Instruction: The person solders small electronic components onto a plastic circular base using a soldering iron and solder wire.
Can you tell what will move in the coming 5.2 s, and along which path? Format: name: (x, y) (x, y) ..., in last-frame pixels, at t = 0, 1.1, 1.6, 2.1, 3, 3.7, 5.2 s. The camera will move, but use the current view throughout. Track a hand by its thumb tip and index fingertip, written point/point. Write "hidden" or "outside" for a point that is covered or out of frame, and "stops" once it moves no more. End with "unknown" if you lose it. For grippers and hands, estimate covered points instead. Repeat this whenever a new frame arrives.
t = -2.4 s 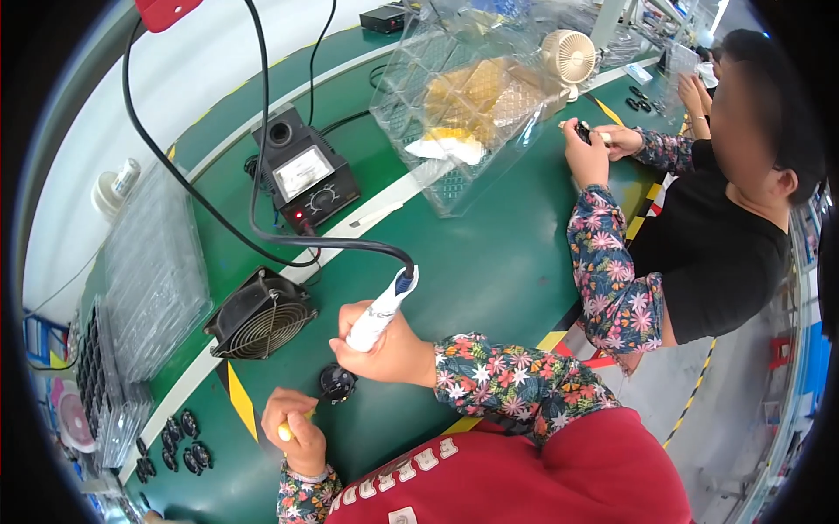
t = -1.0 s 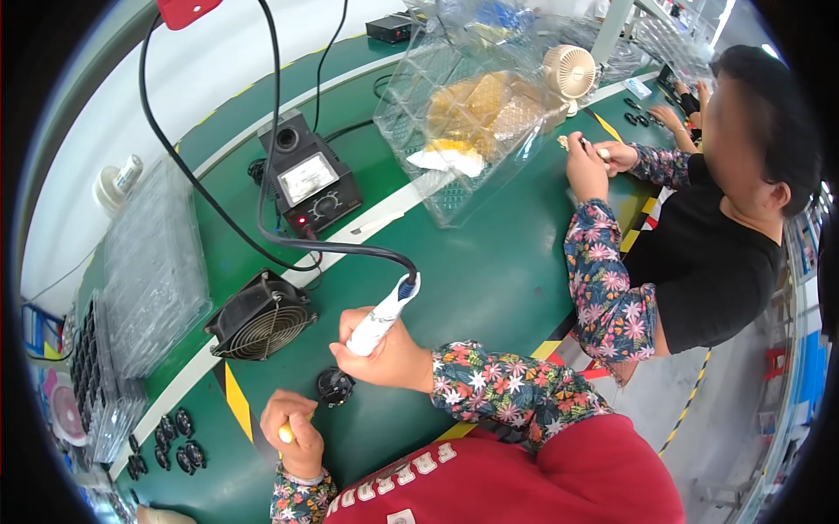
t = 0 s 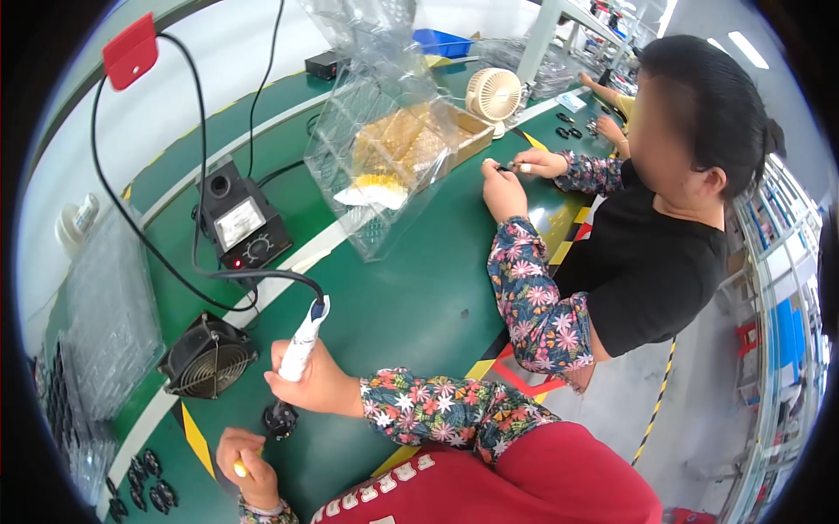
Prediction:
white-wrapped soldering iron: (302, 345) (334, 333) (325, 337) (324, 357) stops
yellow-handled pick tool: (243, 466) (270, 442) (256, 446) (256, 457) (259, 474) stops
left hand: (250, 444)/(258, 450) (280, 424)/(276, 432) (268, 421)/(264, 434) (265, 432)/(266, 442) (272, 452)/(273, 452) (276, 446)/(272, 452) (265, 448)/(270, 450)
right hand: (270, 379)/(292, 380) (305, 354)/(313, 353) (292, 359)/(309, 364) (292, 378)/(306, 380) (294, 377)/(308, 380) (290, 383)/(308, 386) (288, 385)/(306, 388)

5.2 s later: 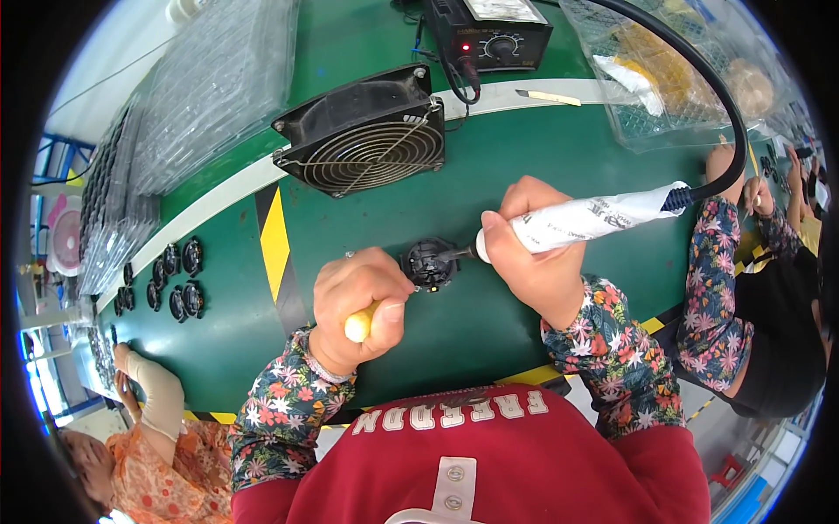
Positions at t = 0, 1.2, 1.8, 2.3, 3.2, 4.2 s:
white-wrapped soldering iron: (577, 221) (578, 231) (572, 235) (569, 250) (600, 208) (597, 191)
yellow-handled pick tool: (362, 324) hidden (366, 309) (376, 297) (410, 293) (401, 307)
black circular plastic base: (430, 263) (430, 263) (430, 263) (430, 263) (448, 264) (434, 263)
right hand: (489, 222)/(516, 239) (494, 230)/(523, 245) (498, 230)/(520, 245) (486, 240)/(519, 251) (548, 192)/(564, 196) (549, 176)/(562, 187)

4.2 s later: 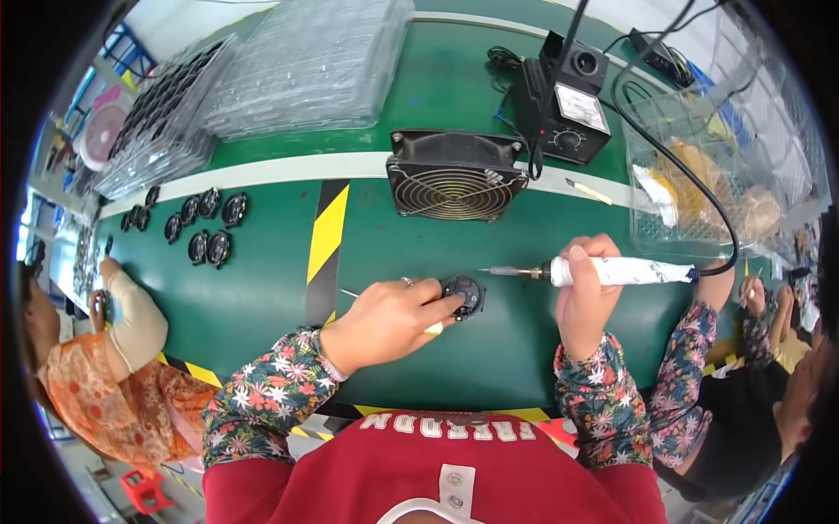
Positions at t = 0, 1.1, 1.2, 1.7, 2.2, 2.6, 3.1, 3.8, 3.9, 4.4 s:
white-wrapped soldering iron: (611, 271) (586, 278) (585, 278) (588, 281) (589, 282) (637, 283) (607, 295) (603, 290) (599, 291) (576, 293)
yellow-handled pick tool: (422, 325) (420, 326) (420, 326) (423, 327) (426, 325) (523, 360) (237, 222) (431, 330) stops
black circular plastic base: (235, 210) (235, 210) (235, 210) (235, 210) (235, 210) (235, 210) (236, 208) (459, 291) stops
left hand: (450, 325)/(459, 307) (442, 322)/(458, 307) (443, 322)/(458, 307) (444, 323)/(458, 309) (448, 322)/(460, 306) (536, 351)/(563, 329) (257, 208)/(243, 218) (450, 323)/(455, 302) stops
right hand: (578, 251)/(585, 262) (532, 272)/(548, 287) (531, 272)/(547, 288) (532, 273)/(547, 289) (539, 268)/(551, 283) (611, 253)/(617, 263) (566, 266)/(576, 278) (551, 264)/(562, 279) (548, 268)/(560, 283) (517, 277)/(532, 292)

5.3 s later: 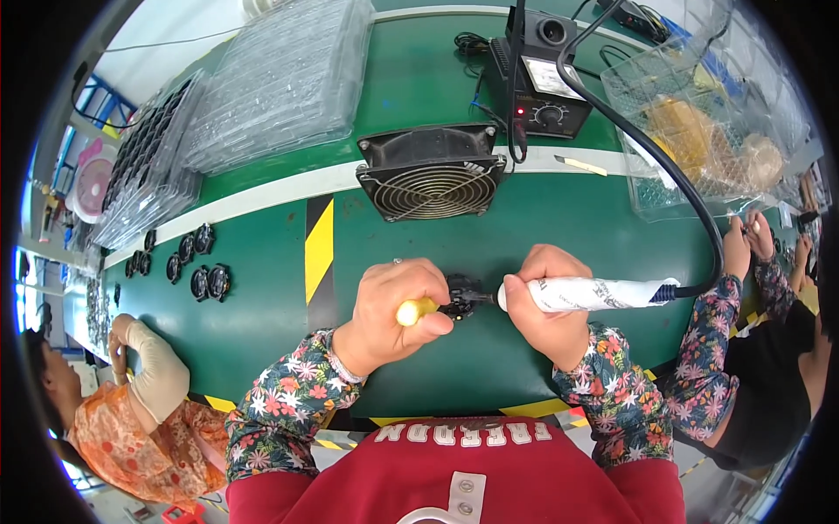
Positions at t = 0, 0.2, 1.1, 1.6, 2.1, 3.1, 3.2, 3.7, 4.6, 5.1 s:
yellow-handled pick tool: (413, 312) (411, 311) (406, 321) (404, 321) (406, 322) (408, 323) (408, 322) (409, 322) (438, 315) (416, 308)
left hand: (461, 332)/(442, 303) (459, 333)/(441, 305) (464, 317)/(437, 314) (457, 313)/(438, 310) unknown
right hand: (514, 277)/(531, 288) (511, 280)/(530, 289) (513, 270)/(531, 284) (512, 271)/(530, 282) (510, 274)/(530, 286) (518, 273)/(537, 288) (521, 271)/(541, 286) (523, 271)/(542, 287) stops

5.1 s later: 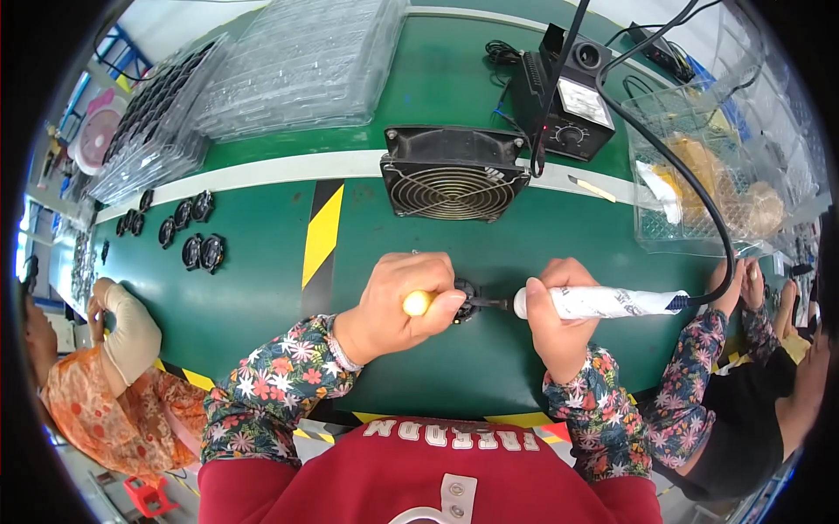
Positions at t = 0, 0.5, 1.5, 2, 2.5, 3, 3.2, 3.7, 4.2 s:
white-wrapped soldering iron: (590, 303) (591, 296) (592, 308) (589, 298) (586, 310) (578, 312) (585, 314) (574, 290) (591, 289)
yellow-handled pick tool: (418, 303) (419, 298) (426, 296) (424, 296) (421, 296) (418, 297) (449, 312) (401, 320) (403, 320)
black circular plastic base: (463, 300) (463, 300) (463, 300) (463, 300) (463, 300) (463, 300) (457, 297) (446, 293) (445, 289)
left hand: (468, 298)/(445, 302) (468, 293)/(445, 298) (481, 292)/(448, 297) (477, 290)/(446, 297) (476, 291)/(444, 295) (474, 291)/(444, 295) (483, 313)/(459, 309) (429, 330)/(440, 302) (426, 323)/(440, 298)
right hand: (534, 282)/(549, 297) (534, 279)/(551, 295) (535, 286)/(548, 300) (534, 282)/(545, 294) (519, 291)/(539, 304) (514, 292)/(534, 302) (530, 294)/(548, 304) (523, 274)/(539, 292) (536, 270)/(555, 290)

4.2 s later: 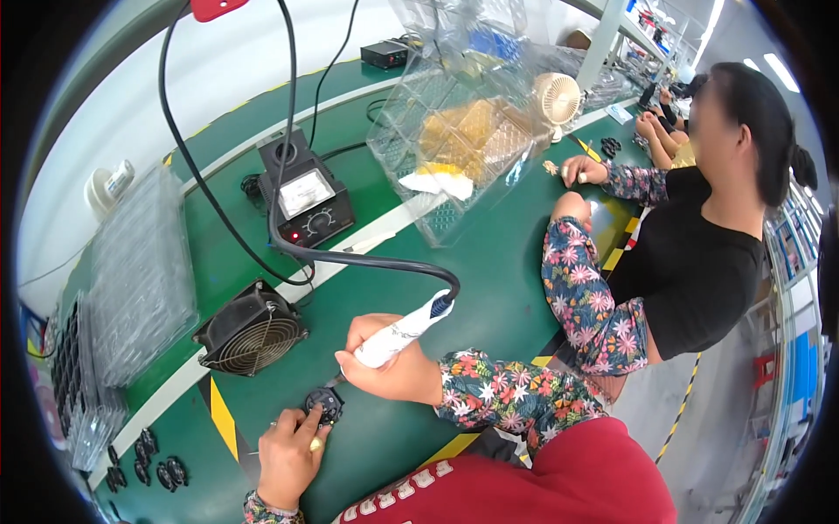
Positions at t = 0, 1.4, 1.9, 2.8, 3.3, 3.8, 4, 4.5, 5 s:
white-wrapped soldering iron: (396, 337) (402, 349) (391, 350) (404, 339) (397, 345) (405, 346) (403, 364) (415, 359) (420, 343)
yellow-handled pick tool: (313, 444) (325, 444) (324, 443) (323, 438) (280, 427) (309, 449) (317, 431) (393, 429) (204, 481)
black circular plastic base: (323, 405) (330, 406) (326, 407) (329, 403) (304, 416) (321, 402) (331, 390) (507, 248) hidden
left hand: (332, 435)/(324, 413) (338, 429)/(332, 414) (340, 430)/(331, 415) (341, 427)/(331, 413) (308, 417)/(299, 416) (327, 434)/(318, 415) (334, 424)/(329, 407) (409, 419)/(405, 407) (202, 468)/(188, 467)
right hand: (342, 359)/(367, 360) (353, 364)/(370, 367) (351, 363)/(364, 366) (359, 354)/(375, 356) (354, 364)/(369, 366) (341, 366)/(364, 366) (344, 373)/(368, 367) (357, 358)/(370, 355) (373, 347)/(382, 345)

